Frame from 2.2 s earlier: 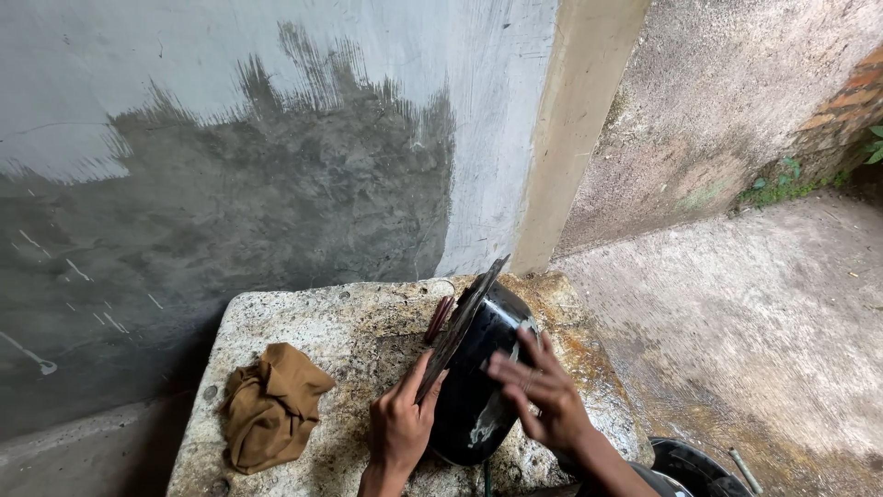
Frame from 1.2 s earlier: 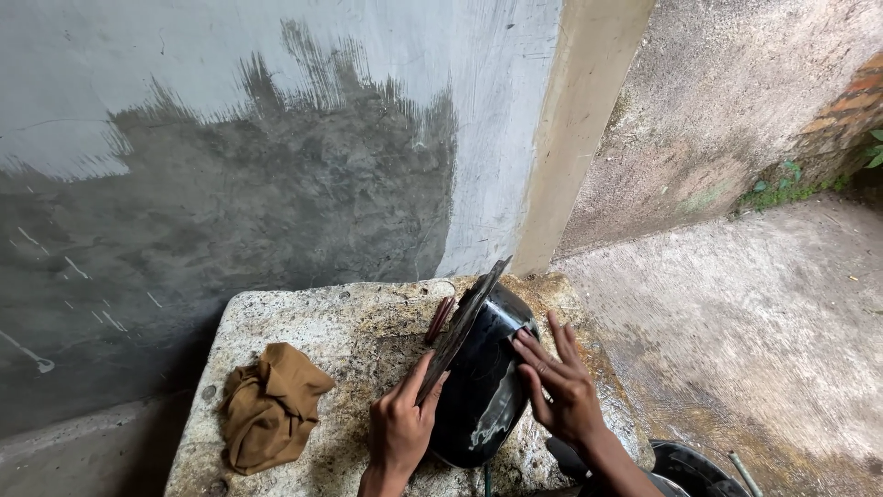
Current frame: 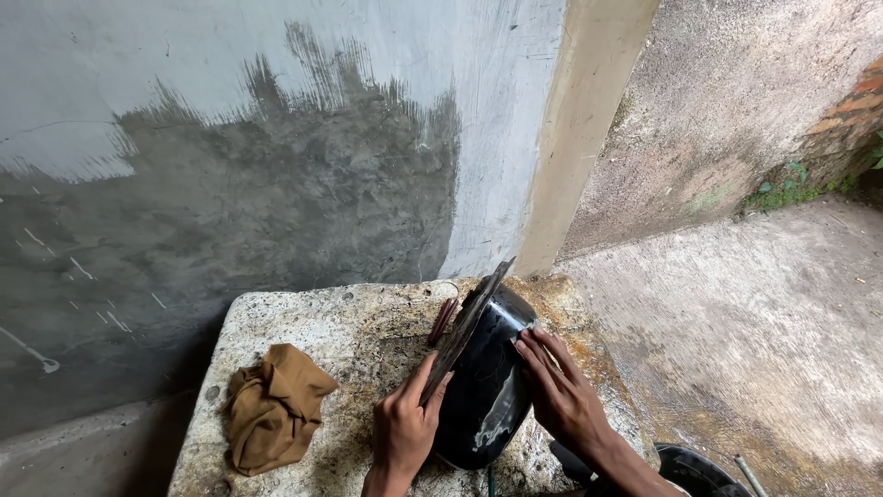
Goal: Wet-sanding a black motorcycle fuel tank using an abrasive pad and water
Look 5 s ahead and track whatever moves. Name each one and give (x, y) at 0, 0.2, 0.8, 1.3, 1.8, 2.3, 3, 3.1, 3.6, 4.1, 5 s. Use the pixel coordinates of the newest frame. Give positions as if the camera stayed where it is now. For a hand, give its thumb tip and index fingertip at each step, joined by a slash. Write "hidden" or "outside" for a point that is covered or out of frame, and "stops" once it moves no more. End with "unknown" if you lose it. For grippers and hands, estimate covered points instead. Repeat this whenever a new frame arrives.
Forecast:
right hand: (529, 374)/(520, 344) (522, 379)/(519, 346) (526, 382)/(514, 349) (525, 383)/(513, 347) (520, 389)/(503, 372) (512, 384)/(504, 358) (486, 420)/(489, 387) (486, 414)/(490, 382) (482, 415)/(486, 387) (479, 424)/(484, 395) (479, 418)/(488, 387)

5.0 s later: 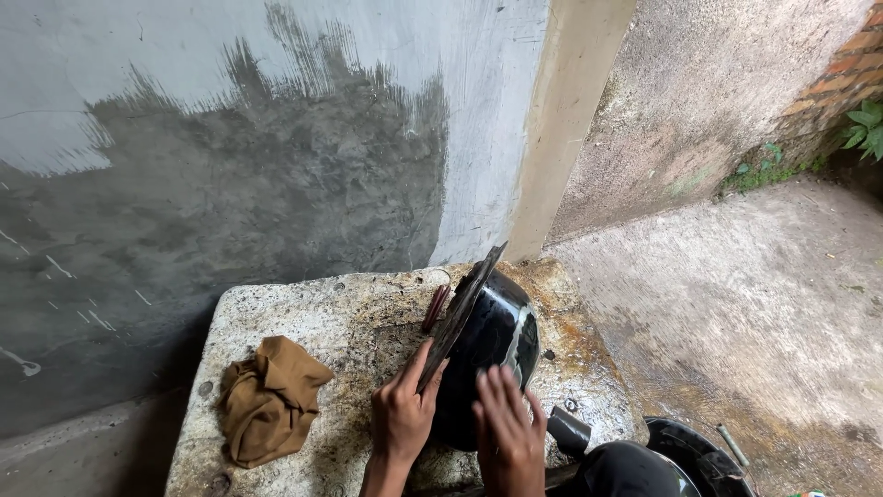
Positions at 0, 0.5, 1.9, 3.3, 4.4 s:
right hand: (478, 404)/(485, 374) (474, 396)/(481, 366) (465, 383)/(470, 353) (466, 377)/(466, 346) (475, 355)/(466, 330)

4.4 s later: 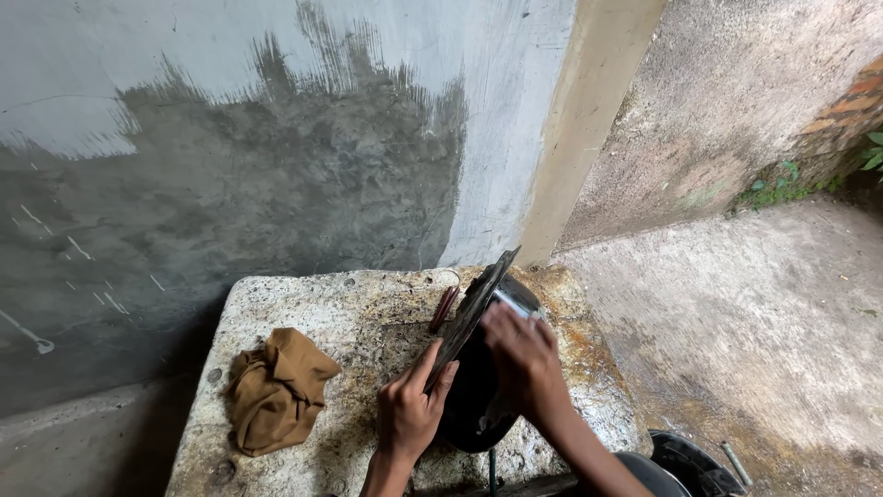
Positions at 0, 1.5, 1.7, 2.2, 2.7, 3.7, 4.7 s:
right hand: (486, 352)/(478, 327) (503, 309)/(503, 288) (488, 353)/(490, 328) (489, 346)/(493, 322) (500, 335)/(504, 310) (504, 331)/(522, 295) (491, 328)/(526, 289)

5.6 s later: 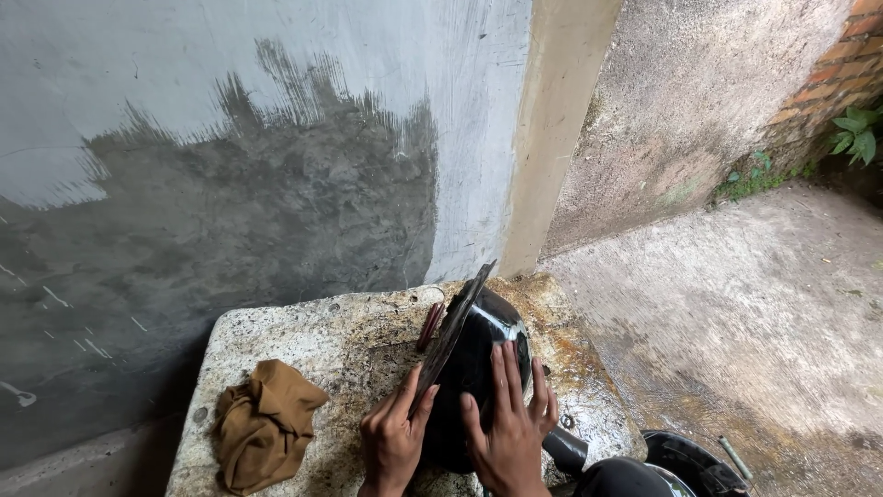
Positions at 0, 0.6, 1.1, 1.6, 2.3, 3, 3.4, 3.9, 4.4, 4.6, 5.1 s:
right hand: (464, 395)/(500, 347) (472, 371)/(502, 324) (481, 375)/(511, 328) (476, 383)/(504, 335) (478, 330)/(505, 293) (469, 388)/(502, 340) (479, 348)/(508, 306) (475, 334)/(506, 294) (467, 341)/(502, 299) (457, 408)/(496, 357) (462, 397)/(495, 347)

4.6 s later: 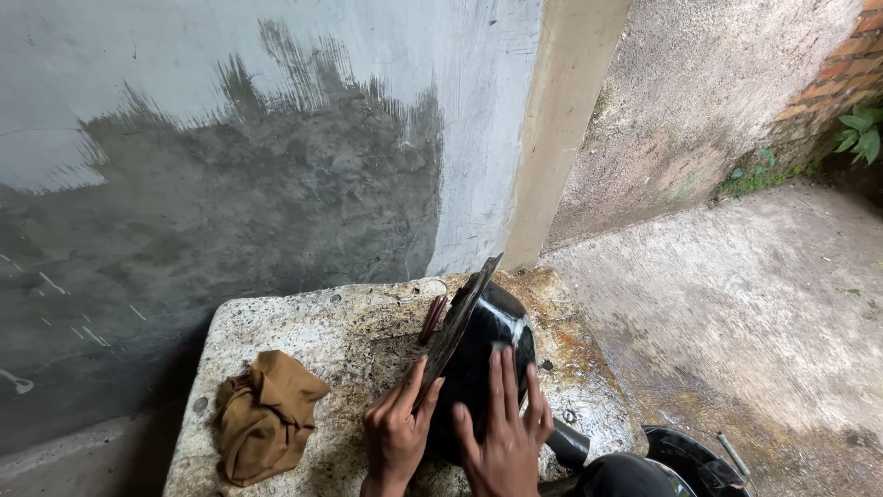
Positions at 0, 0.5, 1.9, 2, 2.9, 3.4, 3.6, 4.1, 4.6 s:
left hand: (435, 384)/(421, 360) (435, 382)/(421, 359) (435, 382)/(421, 361) (435, 382)/(421, 361) (436, 382)/(422, 360) (510, 402)/(482, 346) (527, 405)/(491, 344) (524, 376)/(497, 327) (495, 416)/(478, 362)
right hand: (459, 404)/(498, 353) (463, 393)/(497, 343) (483, 347)/(505, 305) (486, 360)/(500, 319) (519, 335)/(511, 305) (526, 323)/(522, 294) stops

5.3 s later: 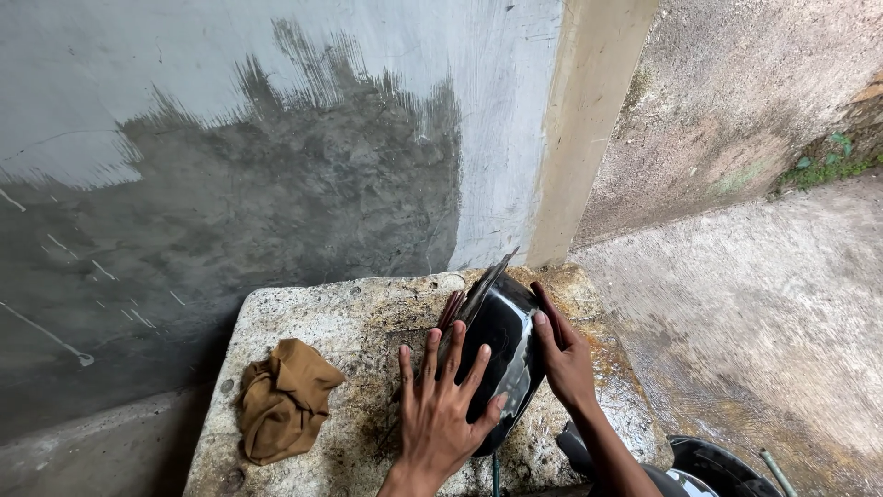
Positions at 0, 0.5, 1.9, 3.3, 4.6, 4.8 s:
left hand: (501, 400)/(487, 349) (451, 403)/(437, 364) (423, 392)/(417, 361) stops
right hand: (540, 317)/(538, 288) (539, 318)/(537, 286) (474, 406)/(464, 386) (483, 422)/(467, 405) (516, 370)/(506, 352) (487, 437)/(471, 420)

